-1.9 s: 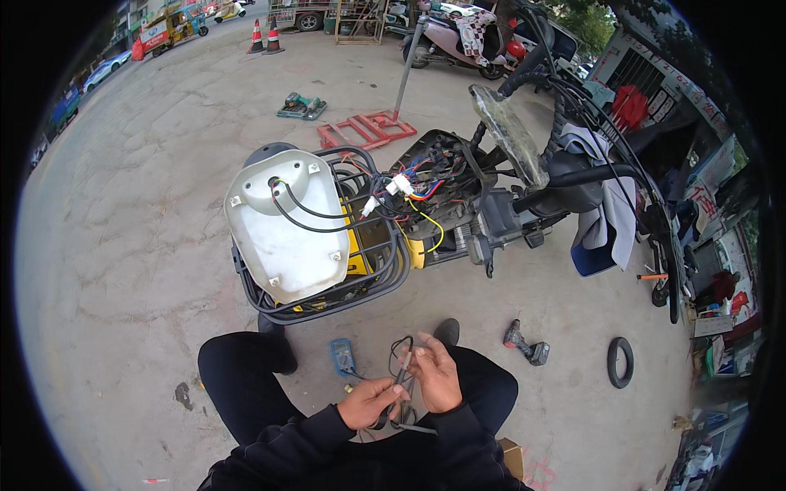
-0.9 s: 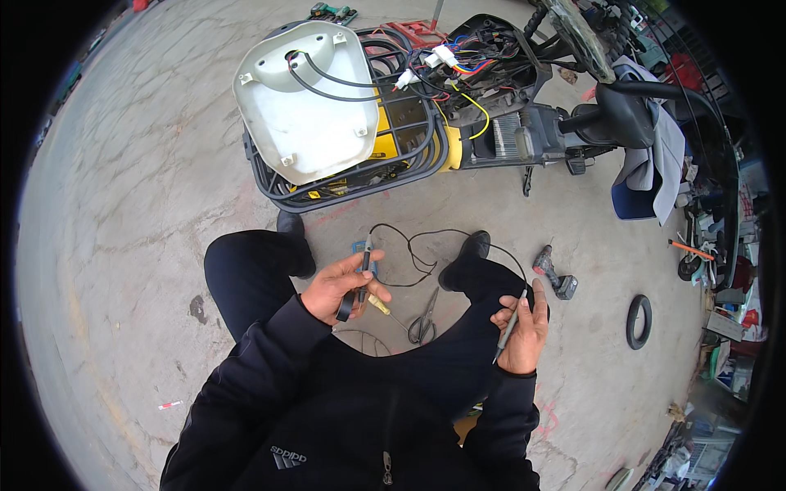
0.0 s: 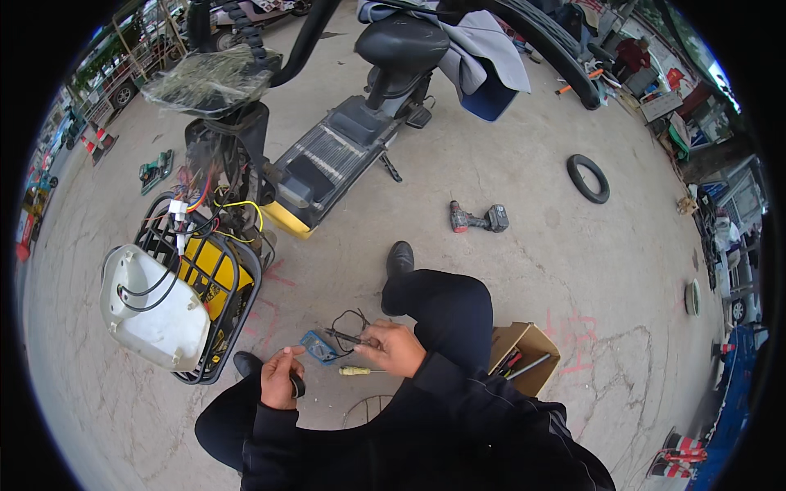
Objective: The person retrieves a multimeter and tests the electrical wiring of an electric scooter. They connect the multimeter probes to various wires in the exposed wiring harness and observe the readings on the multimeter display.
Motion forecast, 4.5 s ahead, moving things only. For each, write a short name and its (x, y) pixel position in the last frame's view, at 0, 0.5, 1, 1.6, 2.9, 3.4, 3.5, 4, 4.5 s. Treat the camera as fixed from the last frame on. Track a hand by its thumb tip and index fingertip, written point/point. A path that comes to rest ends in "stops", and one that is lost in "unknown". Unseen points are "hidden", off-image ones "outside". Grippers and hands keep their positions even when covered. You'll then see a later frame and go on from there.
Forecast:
black multimeter probe: (354, 340) (346, 302) (326, 308) (300, 316) (168, 383) (242, 348) (264, 310) (331, 269) (361, 247)
grey multimeter probe: hidden hidden hidden hidden (436, 129) (266, 307) (291, 334) (325, 275) (353, 262)
roll of black electrical tape: (296, 384) (300, 296) (472, 312) (483, 321) hidden hidden hidden hidden hidden
left hand: (288, 349)/(302, 352) (311, 282)/(317, 251) (501, 304)/(495, 279) (292, 341)/(283, 322) (162, 384)/(163, 378) (257, 361)/(248, 351) (264, 336)/(250, 335) (283, 353)/(282, 352) (344, 357)/(327, 366)
right hand: (358, 349)/(365, 343) (334, 321)/(330, 322) (302, 324)/(304, 323) (307, 344)/(303, 322) (412, 171)/(405, 187) (294, 325)/(287, 316) (293, 340)/(286, 342) (342, 299)/(352, 317) (362, 265)/(375, 292)

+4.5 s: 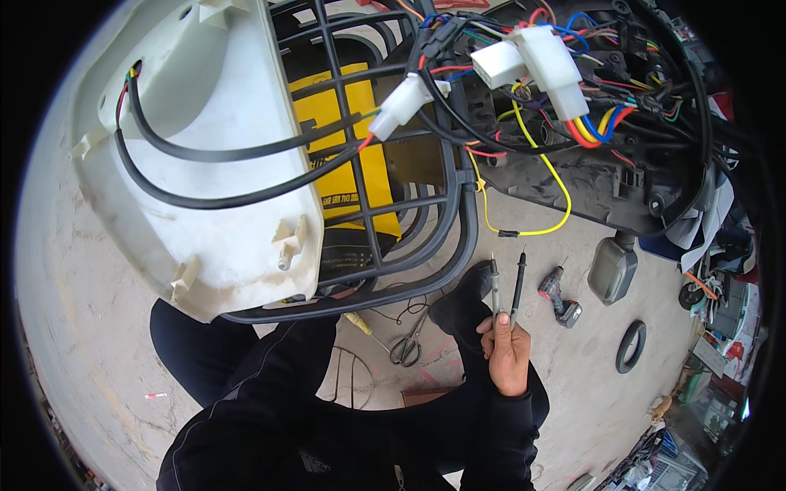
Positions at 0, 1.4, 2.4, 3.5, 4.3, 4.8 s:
blue digital multimeter: hidden (218, 218) (184, 199) stops
black multimeter probe: (518, 290) (530, 305) (533, 339) (511, 264) (457, 335) (404, 356)
grey multimeter probe: (496, 291) (505, 305) (503, 356) (433, 344) (423, 345) (414, 368)
left hand: (357, 293)/(332, 283) (240, 276)/(170, 222) (394, 423)/(392, 395) (442, 360)/(469, 308) (445, 362)/(458, 325) (393, 379)/(421, 329)
right hand: (507, 314)/(481, 334) (517, 333)/(491, 344) (513, 381)/(480, 378) (512, 347)/(473, 315) (495, 350)/(500, 318) (432, 422)/(410, 346)

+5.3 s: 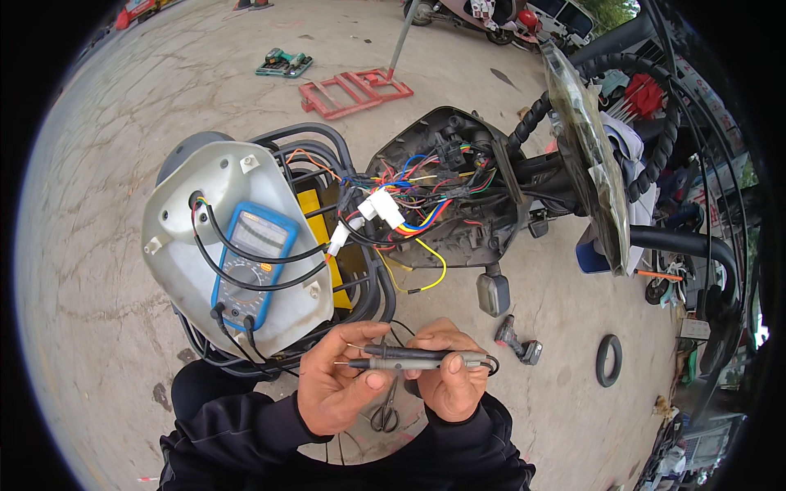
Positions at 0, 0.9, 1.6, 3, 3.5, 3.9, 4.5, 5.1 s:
black multimeter probe: (415, 354) (436, 258) (468, 267) (463, 271) (454, 274) (462, 279) (463, 278) (466, 261)
grey multimeter probe: (408, 365) (446, 270) (477, 275) (471, 281) (463, 283) (471, 288) (460, 321) (450, 285)
large white wiring connector: (387, 209) (378, 209) (426, 232) (415, 249) (406, 248) (410, 247) (420, 243) (420, 243)
small white wiring connector: (368, 209) (361, 209) (373, 228) (375, 232) stops
left hand: (378, 374)/(380, 330) (357, 224)/(350, 186) (343, 236)/(331, 220) (346, 244)/(349, 245) (354, 238)/(363, 216) (346, 238)/(355, 229) (344, 233)/(359, 223) (350, 238)/(364, 229)
right hand: (453, 362)/(428, 337) (408, 261)/(423, 239) (431, 251)/(439, 244) (422, 263)/(435, 252) (413, 269)/(425, 256) (425, 268)/(428, 257) (533, 263)/(474, 265) (494, 276)/(466, 253)

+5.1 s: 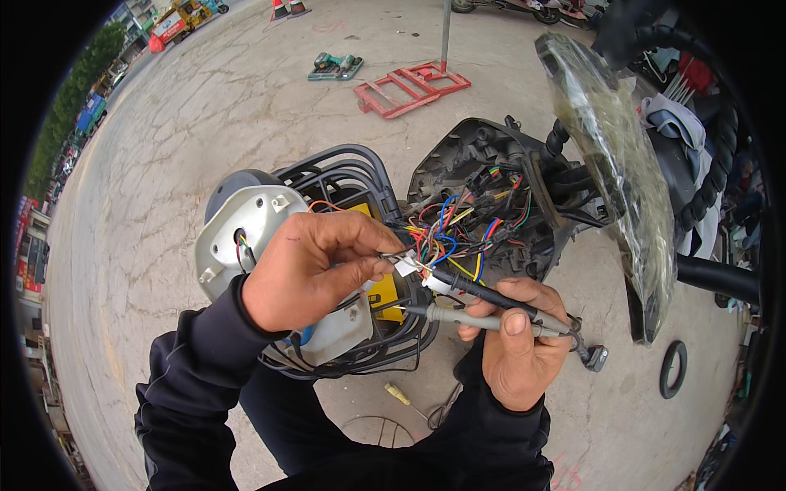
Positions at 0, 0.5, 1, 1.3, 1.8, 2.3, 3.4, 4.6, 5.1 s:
black multimeter probe: (491, 296) (472, 301) (471, 295) (477, 286) (473, 277) (487, 275) (450, 299) (423, 315) (414, 303)
grey multimeter probe: (473, 320) (470, 329) (468, 321) (472, 314) (471, 309) (481, 309) (459, 334) hidden (415, 350)
small white wiring connector: (407, 264) (406, 265) (407, 261) (406, 265) (405, 262) (399, 245) (398, 245) hidden hidden
left hand: (381, 268)/(395, 258) (384, 273)/(400, 256) (378, 271)/(399, 255) (376, 268)/(398, 253) (371, 266)/(392, 244) (375, 218)/(385, 222) (379, 217)/(390, 236) (377, 218)/(391, 231) (382, 206)/(395, 220)
right hand: (516, 317)/(497, 284) (464, 313)/(471, 285) (466, 304)/(469, 278) (468, 295)/(472, 272) (471, 284)/(469, 261) (495, 279)/(489, 256) (443, 319)/(459, 289) (411, 315)/(435, 291) (391, 343)/(445, 284)

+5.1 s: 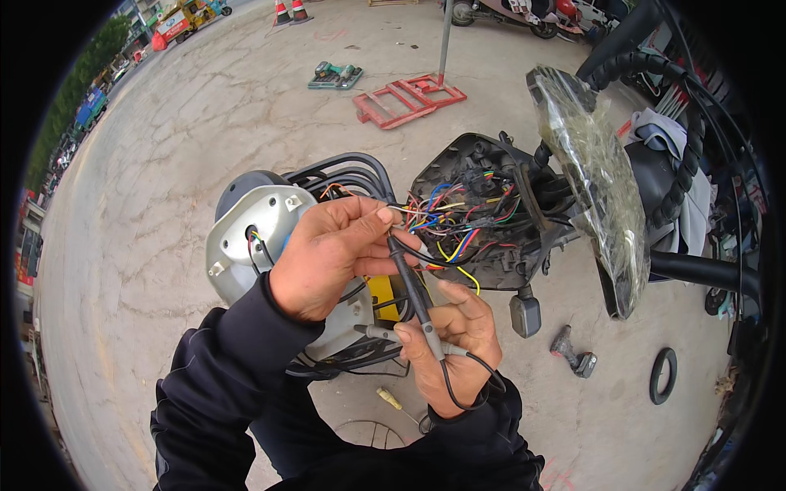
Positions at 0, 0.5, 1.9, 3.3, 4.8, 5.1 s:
black multimeter probe: (415, 297) (372, 296) (370, 277) (370, 277) hidden hidden
grey multimeter probe: (415, 341) (352, 483) (473, 294) (491, 318) (467, 321) (458, 311)
large white wiring connector: (422, 255) (422, 255) (417, 248) (433, 276) (424, 273) (422, 276)
left hand: (388, 209)/(398, 222) (387, 212)/(394, 216) (195, 253)/(202, 197) (438, 289)/(439, 261) (439, 286)/(427, 266) (441, 290)/(429, 273)
right hand: (393, 334)/(443, 280) outside/(334, 486) (434, 265)/(446, 248) (454, 295)/(461, 273) (488, 250)/(470, 243) (471, 245)/(461, 253)

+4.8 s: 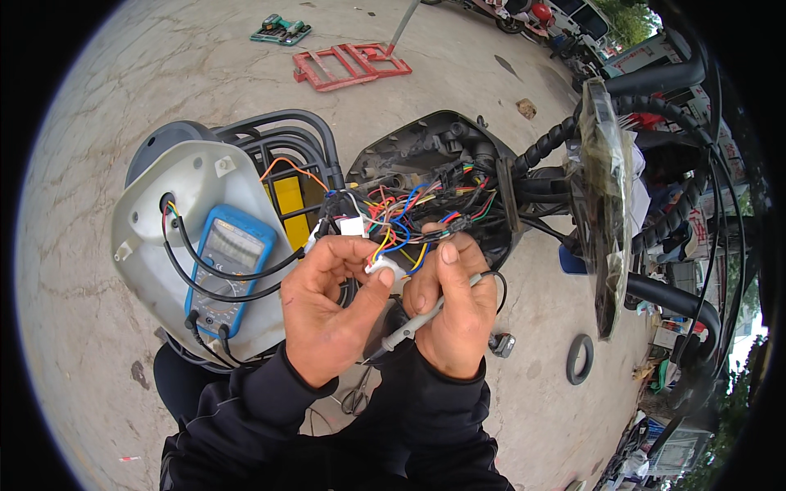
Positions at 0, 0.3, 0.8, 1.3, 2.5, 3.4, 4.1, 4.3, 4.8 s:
grey multimeter probe: (421, 319) (411, 308) (420, 315) (422, 317) (441, 341) (453, 299) (466, 296) (474, 287) (494, 287)
large white wiring connector: (386, 269) (387, 275) (387, 274) (373, 254) (385, 265) (365, 245) (384, 247) (390, 247) (377, 250)
left hand: (390, 277)/(376, 253) (393, 283)/(379, 263) (389, 265)/(375, 259) (405, 242)/(428, 249) (390, 224)/(401, 222) (394, 227)/(403, 227) (412, 230)/(418, 216) (416, 232)/(422, 218) (405, 234)/(411, 227)
right hand: (451, 243)/(428, 232) (434, 237)/(414, 241) (443, 248)/(430, 242) (438, 252)/(426, 239) (546, 330)/(486, 299) (438, 298)/(459, 291) (462, 299)/(476, 283) (473, 291)/(490, 273) (468, 277)/(485, 252)

